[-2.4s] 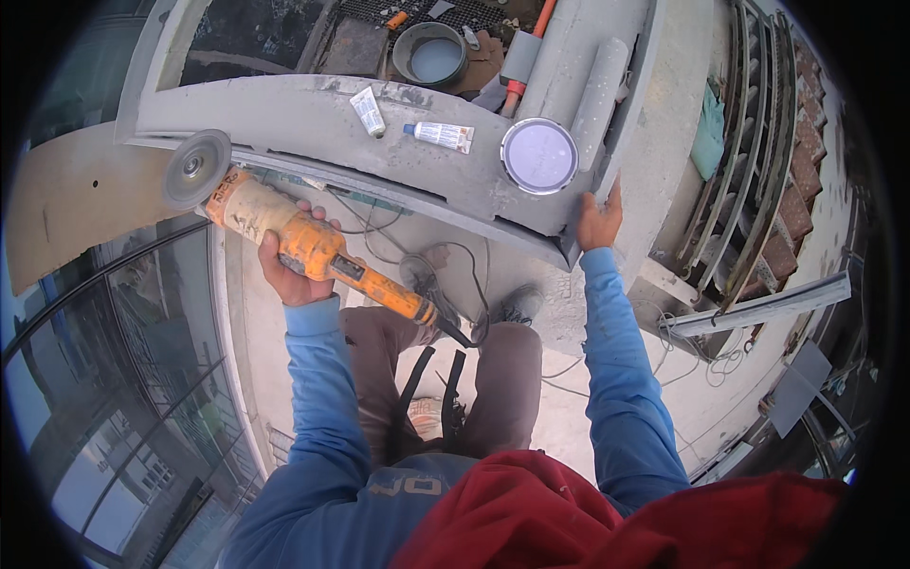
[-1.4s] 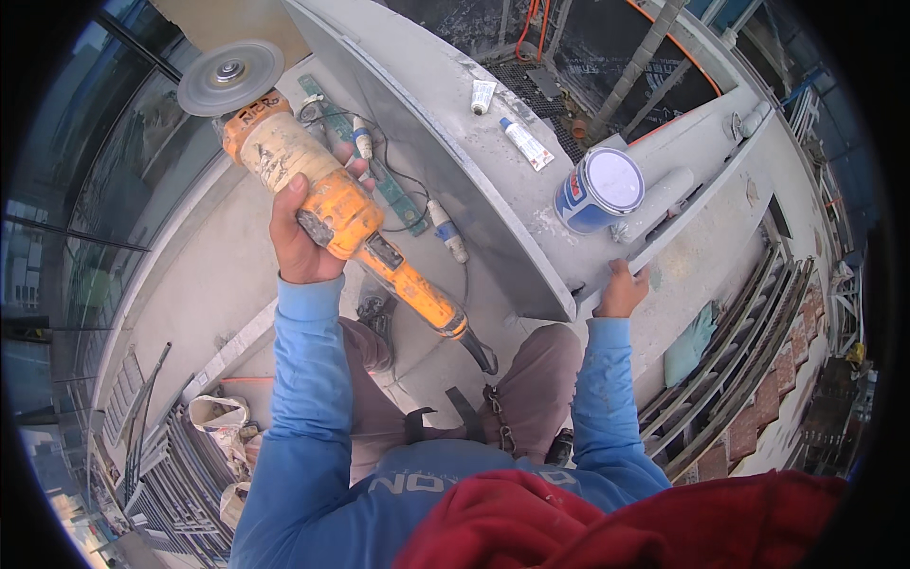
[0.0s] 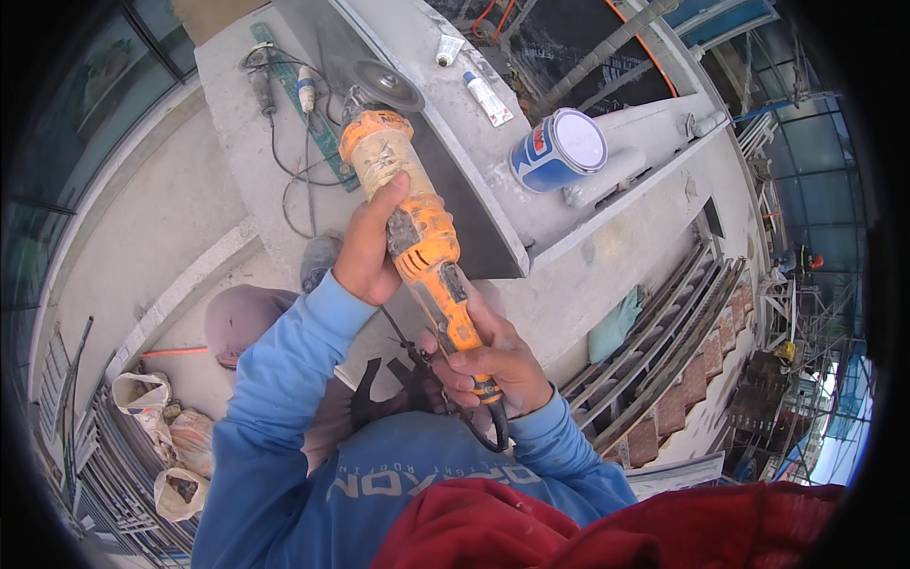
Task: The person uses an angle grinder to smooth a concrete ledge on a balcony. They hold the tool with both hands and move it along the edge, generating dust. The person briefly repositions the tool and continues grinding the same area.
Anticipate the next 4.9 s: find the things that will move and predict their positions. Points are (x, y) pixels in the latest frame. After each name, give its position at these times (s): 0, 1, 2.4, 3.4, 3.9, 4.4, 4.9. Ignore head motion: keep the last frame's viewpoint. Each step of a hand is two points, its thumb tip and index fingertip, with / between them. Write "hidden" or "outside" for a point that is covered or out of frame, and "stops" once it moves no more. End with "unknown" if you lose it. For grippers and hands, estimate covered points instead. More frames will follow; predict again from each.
orange angle grinder: (418, 235) (416, 254) (412, 224) (410, 217) (415, 210) (413, 202) (417, 216)
left hand: (391, 174)/(420, 180) (400, 227)/(424, 229) (400, 208)/(429, 191) (398, 210)/(423, 181) (404, 201)/(429, 176) (403, 195)/(431, 166) (404, 209)/(431, 181)
right hand: (457, 366)/(442, 267) (457, 389)/(437, 266) (430, 312)/(427, 225) (424, 304)/(424, 223) (430, 295)/(428, 217) (430, 282)/(427, 208) (433, 303)/(431, 225)

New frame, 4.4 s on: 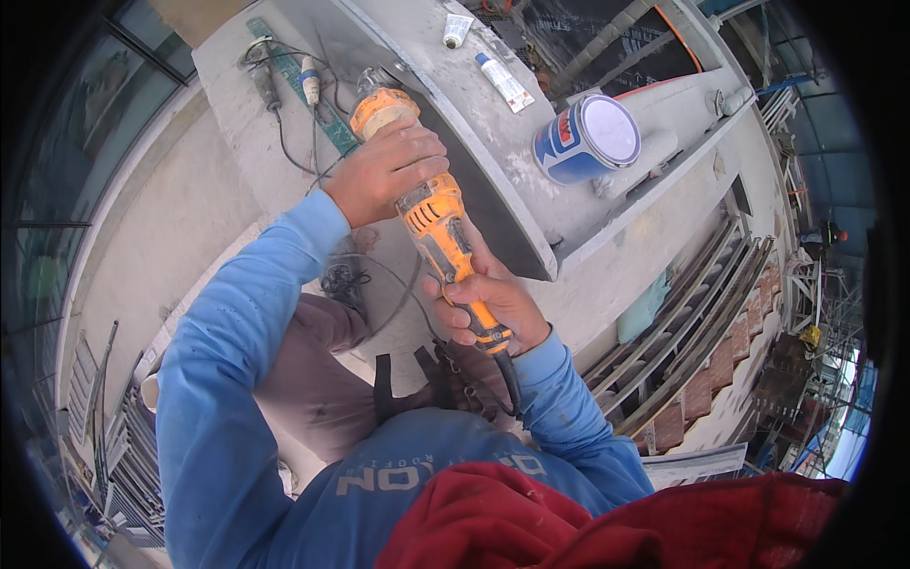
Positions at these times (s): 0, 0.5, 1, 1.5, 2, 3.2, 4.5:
orange angle grinder: (429, 205) (435, 221) (438, 229) (426, 193) (446, 249) (445, 238) (444, 237)
left hand: (419, 194)/(446, 164) (421, 210)/(448, 182) (423, 214)/(454, 193) (417, 186)/(444, 155) (428, 234)/(462, 211) (428, 220)/(459, 204) (427, 221)/(459, 201)
right hand: (451, 296)/(446, 209) (455, 318)/(451, 227) (459, 331)/(455, 237) (447, 277)/(442, 198) (467, 351)/(459, 256) (469, 336)/(460, 245) (470, 333)/(458, 244)

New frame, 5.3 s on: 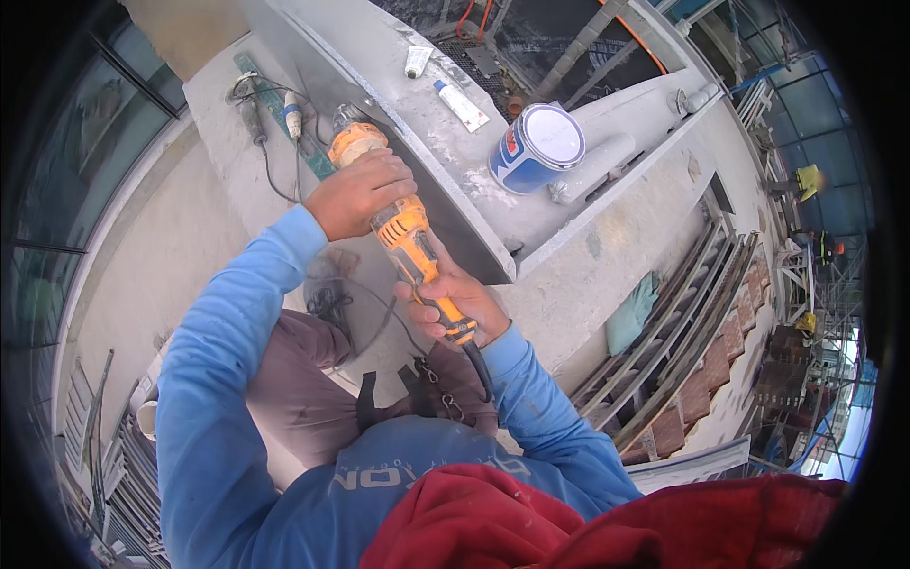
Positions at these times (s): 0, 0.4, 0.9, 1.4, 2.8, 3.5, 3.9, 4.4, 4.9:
orange angle grinder: (400, 222) (403, 231) (412, 258) (398, 226) (398, 229) (409, 257) (407, 255) (397, 224) (404, 253)
left hand: (390, 211)/(414, 189) (386, 224)/(415, 200) (395, 246)/(425, 225) (385, 217)/(412, 194) (382, 222)/(414, 197) (387, 251)/(427, 224) (387, 250)/(426, 222) (376, 217)/(413, 192) (384, 248)/(422, 223)
right hand: (425, 291)/(414, 226) (427, 310)/(417, 239) (438, 347)/(426, 265) (419, 301)/(411, 232) (420, 303)/(411, 234) (429, 341)/(419, 263) (429, 338)/(418, 262) (416, 294)/(408, 229) (422, 333)/(416, 261)

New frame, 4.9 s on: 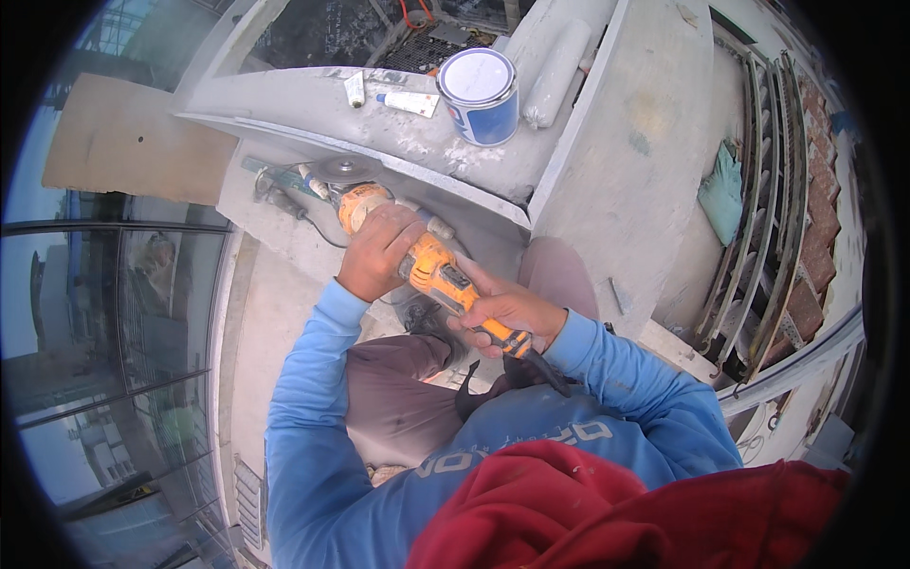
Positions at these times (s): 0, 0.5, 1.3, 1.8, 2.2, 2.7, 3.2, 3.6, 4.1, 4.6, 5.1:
orange angle grinder: (425, 257) (429, 261) (411, 240) (435, 268) (423, 254) (412, 238) (436, 268) (426, 257) (419, 247) (444, 276) (424, 251)
left hand: (414, 260)/(424, 226) (413, 259)/(426, 227) (402, 241)/(411, 208) (425, 267)/(436, 235) (413, 256)/(423, 223) (403, 240)/(411, 206) (423, 268)/(435, 234) (413, 255)/(425, 224) (410, 248)/(419, 215) (427, 274)/(445, 240) (414, 253)/(424, 219)
right hand: (462, 321)/(445, 257) (464, 325)/(448, 261) (448, 294)/(428, 240) (474, 334)/(452, 266) (463, 316)/(442, 254) (447, 290)/(425, 239) (475, 334)/(454, 269) (466, 319)/(446, 257) (457, 304)/(439, 245) (486, 340)/(464, 274) (463, 312)/(444, 251)

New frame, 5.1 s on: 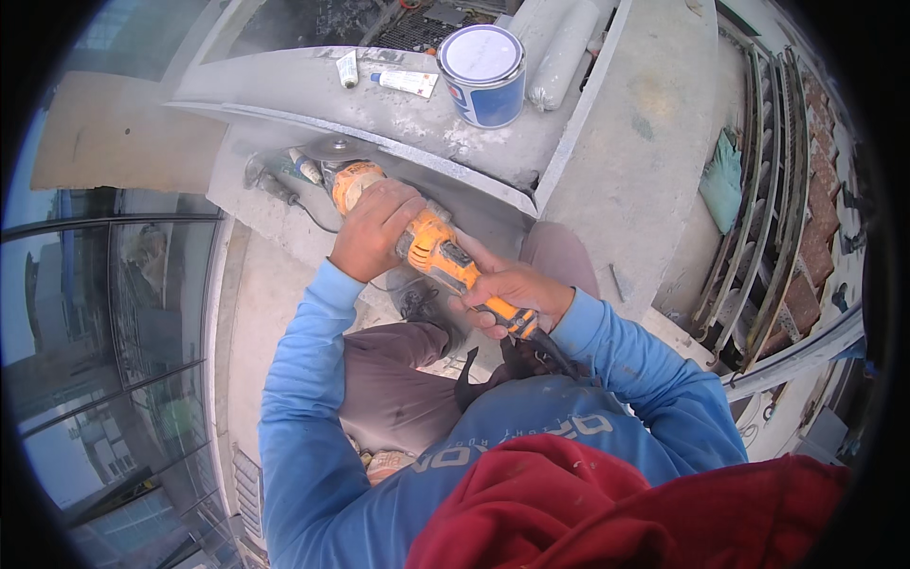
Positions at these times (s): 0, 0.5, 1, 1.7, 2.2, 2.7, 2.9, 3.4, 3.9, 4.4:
orange angle grinder: (424, 236) (429, 241) (448, 261) (421, 230) (446, 262) (437, 250) (430, 239) (439, 251) (450, 261) (429, 232)
left hand: (412, 238)/(423, 203) (414, 241)/(427, 206) (425, 257)/(446, 223) (407, 232)/(420, 196) (429, 260)/(443, 223) (422, 250)/(436, 213) (417, 240)/(429, 204) (423, 251)/(438, 214) (432, 258)/(448, 221) (415, 236)/(429, 199)
right hand: (465, 301)/(444, 236) (471, 305)/(447, 240) (491, 331)/(468, 260) (460, 287)/(438, 228) (487, 331)/(465, 260) (480, 316)/(455, 248) (472, 301)/(448, 238) (482, 316)/(458, 248) (492, 329)/(469, 258) (471, 294)/(447, 231)

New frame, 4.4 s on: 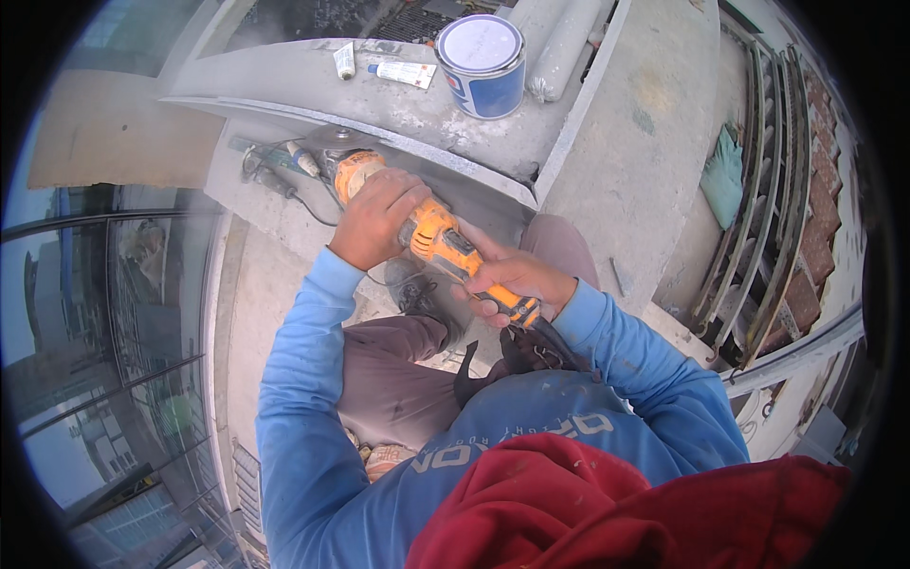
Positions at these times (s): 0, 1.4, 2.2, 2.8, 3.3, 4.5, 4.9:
orange angle grinder: (427, 226) (429, 228) (451, 259) (431, 233) (460, 270) (441, 249) (461, 275)
left hand: (413, 230)/(427, 192) (412, 231)/(430, 194) (431, 256)/(450, 220) (413, 237)/(430, 196) (434, 261)/(460, 231) (417, 244)/(442, 210) (434, 264)/(465, 234)
right hand: (469, 288)/(445, 225) (473, 293)/(449, 226) (496, 330)/(467, 257) (474, 294)/(450, 233) (507, 342)/(475, 267) (481, 318)/(459, 248) (511, 353)/(481, 270)

